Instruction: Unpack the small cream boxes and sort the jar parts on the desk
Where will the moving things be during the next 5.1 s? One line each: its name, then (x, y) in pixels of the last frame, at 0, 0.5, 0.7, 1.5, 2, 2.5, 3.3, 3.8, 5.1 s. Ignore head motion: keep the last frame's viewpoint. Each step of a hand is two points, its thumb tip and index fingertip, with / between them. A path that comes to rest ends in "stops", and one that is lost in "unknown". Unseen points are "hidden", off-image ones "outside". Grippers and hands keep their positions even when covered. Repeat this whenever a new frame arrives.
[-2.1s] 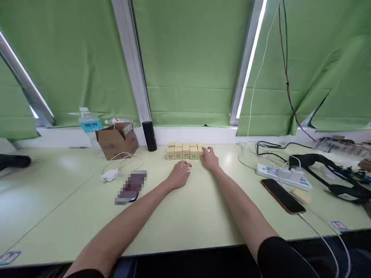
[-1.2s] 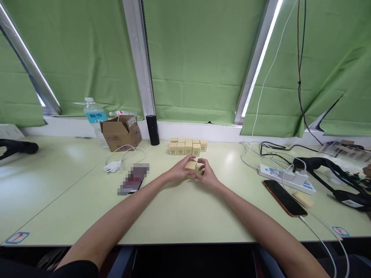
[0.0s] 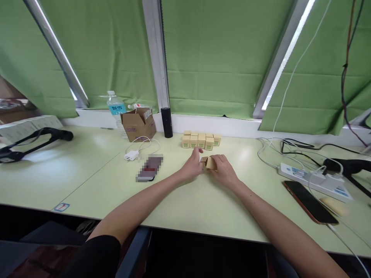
small cream box: (209, 163) (209, 161) (210, 161) (208, 162) (208, 164) (209, 164) (210, 162) (210, 162) (205, 152)
green jar base: hidden hidden hidden hidden hidden (209, 163) (210, 163) (209, 164) (220, 160)
left hand: (200, 164)/(203, 152) (197, 161)/(206, 157) (197, 158)/(204, 158) (208, 162)/(203, 160) (207, 166)/(205, 161) (207, 167)/(205, 161) (208, 168)/(206, 162) (208, 168)/(207, 161) (202, 149)/(198, 145)
right hand: (211, 169)/(209, 160) (209, 166)/(212, 158) (209, 167)/(214, 155) (209, 167)/(208, 155) (211, 160)/(210, 162) (214, 159)/(209, 162) (214, 165)/(211, 163) (214, 161)/(211, 164) (218, 153)/(218, 150)

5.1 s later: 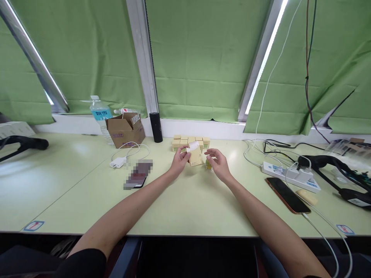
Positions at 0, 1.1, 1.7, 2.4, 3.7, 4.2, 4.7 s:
small cream box: (195, 155) (204, 154) (202, 156) (203, 156) (204, 160) (180, 157) (170, 161)
left hand: (191, 152)/(188, 148) (200, 165)/(198, 155) (202, 166)/(197, 157) (201, 164)/(199, 158) (200, 161)/(196, 162) (177, 158)/(171, 159) (167, 161)/(163, 156)
right hand: (207, 156)/(207, 152) (205, 159)/(209, 155) (201, 160)/(203, 156) (203, 158)/(207, 156) (202, 162)/(204, 158) (195, 166)/(198, 163) (193, 173)/(195, 173)

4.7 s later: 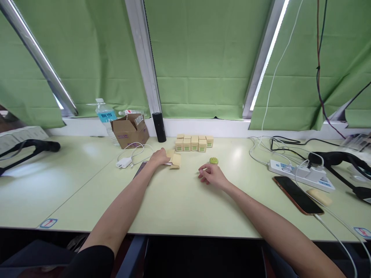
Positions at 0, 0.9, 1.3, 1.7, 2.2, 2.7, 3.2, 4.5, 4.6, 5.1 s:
green jar base: (214, 161) (214, 161) (214, 161) (213, 162) (213, 162) (212, 161) (217, 155) (216, 156) (210, 161) (195, 163)
clear plastic jar cover: hidden hidden hidden (213, 167) (212, 165) (212, 166) (210, 162) hidden hidden (227, 160)
white round jar insert: hidden hidden hidden hidden hidden hidden hidden (214, 159) (208, 164) (196, 164)
left hand: (171, 160)/(167, 156) (170, 160)/(169, 157) (170, 161)/(172, 160) (172, 159)/(173, 156) (197, 159)/(199, 153) (215, 168)/(213, 155) (212, 167)/(211, 155) (210, 166)/(210, 148) (206, 170)/(208, 153) (201, 167)/(197, 162)
right hand: (197, 172)/(199, 172) (200, 173)/(198, 176) (200, 174)/(198, 176) (213, 158)/(210, 159) (215, 159)/(214, 157) (215, 159)/(214, 160) (218, 149)/(220, 153) (216, 153)/(219, 155) (209, 158)/(212, 159) (203, 169)/(199, 161)

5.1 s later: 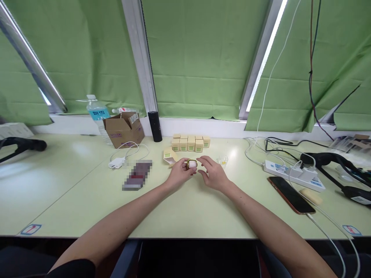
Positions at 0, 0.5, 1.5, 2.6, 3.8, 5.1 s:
green jar base: (191, 164) (194, 169) (193, 166) (191, 160) (199, 165) (198, 167)
white round jar insert: (192, 164) (196, 168) (193, 164) (203, 159) hidden hidden
left hand: (197, 168)/(193, 162) (198, 168)/(200, 164) (194, 164)/(199, 164) (191, 167)/(192, 156) (194, 165)/(197, 166) (195, 165)/(195, 171)
right hand: (200, 169)/(196, 161) (199, 171)/(193, 164) (196, 168)/(192, 164) (207, 162)/(203, 159) (201, 170)/(197, 158) (199, 172)/(197, 162)

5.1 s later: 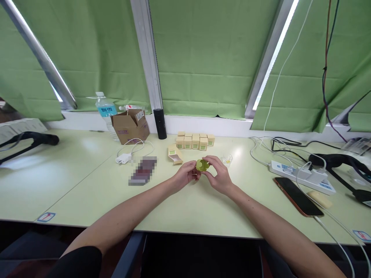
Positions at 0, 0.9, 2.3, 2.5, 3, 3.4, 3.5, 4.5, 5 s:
green jar base: (202, 165) (201, 167) (192, 152) (193, 152) (192, 155) (190, 156) stops
left hand: (199, 163)/(199, 169) (203, 170)/(205, 162) (187, 152)/(191, 151) (189, 152)/(189, 153) (190, 157)/(187, 157) (192, 157)/(187, 155) (191, 159)/(188, 155) (187, 160)/(189, 153) (194, 179)/(199, 173)
right hand: (203, 170)/(201, 160) (203, 169)/(199, 169) (206, 156)/(203, 158) (204, 158)/(200, 160) (209, 157)/(205, 159) (213, 161)/(210, 152) (212, 161)/(209, 154) (219, 162)/(216, 154) (224, 144)/(220, 141)

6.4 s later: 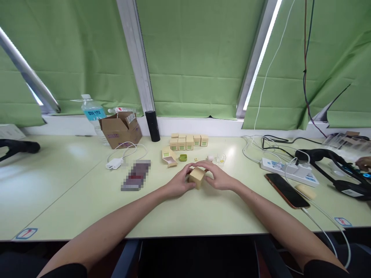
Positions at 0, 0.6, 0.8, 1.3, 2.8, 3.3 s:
left hand: (198, 185)/(197, 165) (201, 185)/(197, 176) (201, 187)/(200, 176) (203, 189)/(202, 178) (199, 189)/(197, 178) (195, 186)/(197, 175)
right hand: (205, 178)/(193, 167) (199, 180)/(192, 174) (197, 183)/(193, 174) (197, 188)/(195, 175) (205, 182)/(206, 181) (213, 176)/(205, 174)

